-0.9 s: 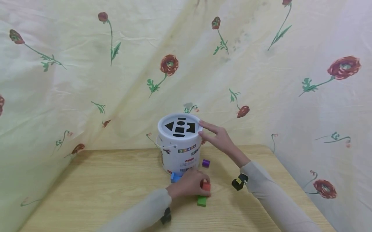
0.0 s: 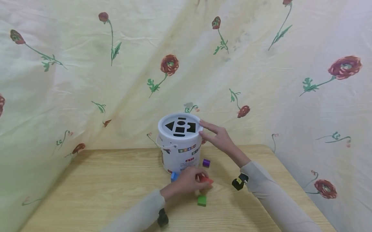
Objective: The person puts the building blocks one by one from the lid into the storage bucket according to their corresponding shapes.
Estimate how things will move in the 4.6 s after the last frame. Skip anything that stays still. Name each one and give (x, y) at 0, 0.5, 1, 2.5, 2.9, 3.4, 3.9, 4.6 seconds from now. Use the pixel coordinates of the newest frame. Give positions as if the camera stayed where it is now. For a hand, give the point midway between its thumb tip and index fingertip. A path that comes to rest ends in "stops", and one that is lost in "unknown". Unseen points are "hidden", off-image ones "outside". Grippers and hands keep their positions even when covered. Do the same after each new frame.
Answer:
red triangular block: (206, 181) (197, 155) (172, 117) (172, 124) hidden hidden hidden hidden
left hand: (216, 182) (203, 155) (177, 117) (177, 123) (176, 124) (175, 124) (172, 126) (171, 147)

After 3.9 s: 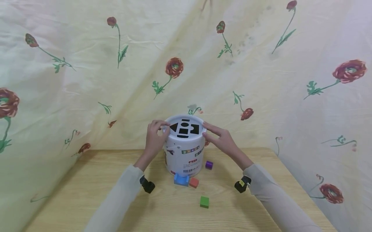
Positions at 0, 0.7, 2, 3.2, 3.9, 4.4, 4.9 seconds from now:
green square block: (205, 202) (205, 202) (205, 202) (205, 201) (203, 190) (197, 162) (185, 131)
left hand: (176, 127) (175, 148) (202, 181) (211, 203) (210, 192) (202, 163) (190, 132)

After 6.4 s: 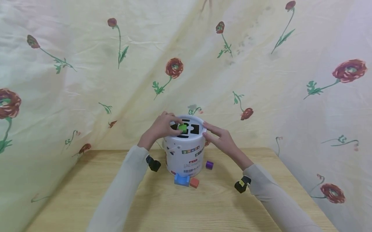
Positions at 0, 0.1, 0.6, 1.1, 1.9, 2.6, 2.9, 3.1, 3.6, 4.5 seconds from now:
left hand: (188, 129) (188, 129) (188, 129) (189, 129) (188, 126) (185, 141) (187, 159) (185, 166) (188, 178) (196, 187)

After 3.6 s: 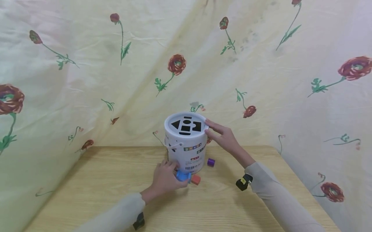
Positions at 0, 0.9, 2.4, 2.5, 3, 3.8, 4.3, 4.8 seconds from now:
blue arch block: (184, 177) (187, 180) (204, 185) (204, 185) (203, 186) (201, 177) (198, 158) (193, 125)
left hand: (190, 175) (198, 184) (214, 185) (214, 186) (213, 188) (209, 178) (204, 159) (200, 125)

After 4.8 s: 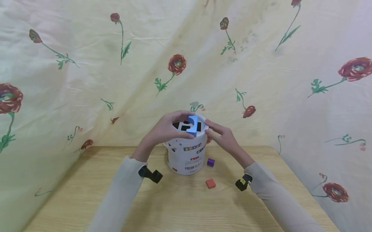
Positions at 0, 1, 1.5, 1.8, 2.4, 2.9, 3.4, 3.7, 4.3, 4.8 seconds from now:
blue arch block: (193, 125) (196, 115) (197, 119) (198, 121) (198, 123) (197, 125) (197, 126) hidden hidden hidden
left hand: (200, 125) (202, 114) (203, 118) (204, 120) (204, 122) unknown

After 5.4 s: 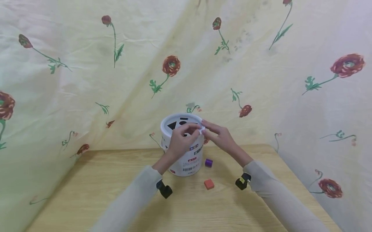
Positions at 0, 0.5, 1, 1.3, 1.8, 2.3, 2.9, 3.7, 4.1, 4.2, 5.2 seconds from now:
red square block: (209, 184) (209, 184) (209, 184) (210, 184) (208, 183) (205, 184) (202, 183) (196, 167) (193, 150) (190, 141) (182, 124)
left hand: (206, 129) (218, 163) (222, 174) (221, 181) (217, 186) (214, 187) (210, 186) (205, 168) (201, 151) (197, 142) (190, 125)

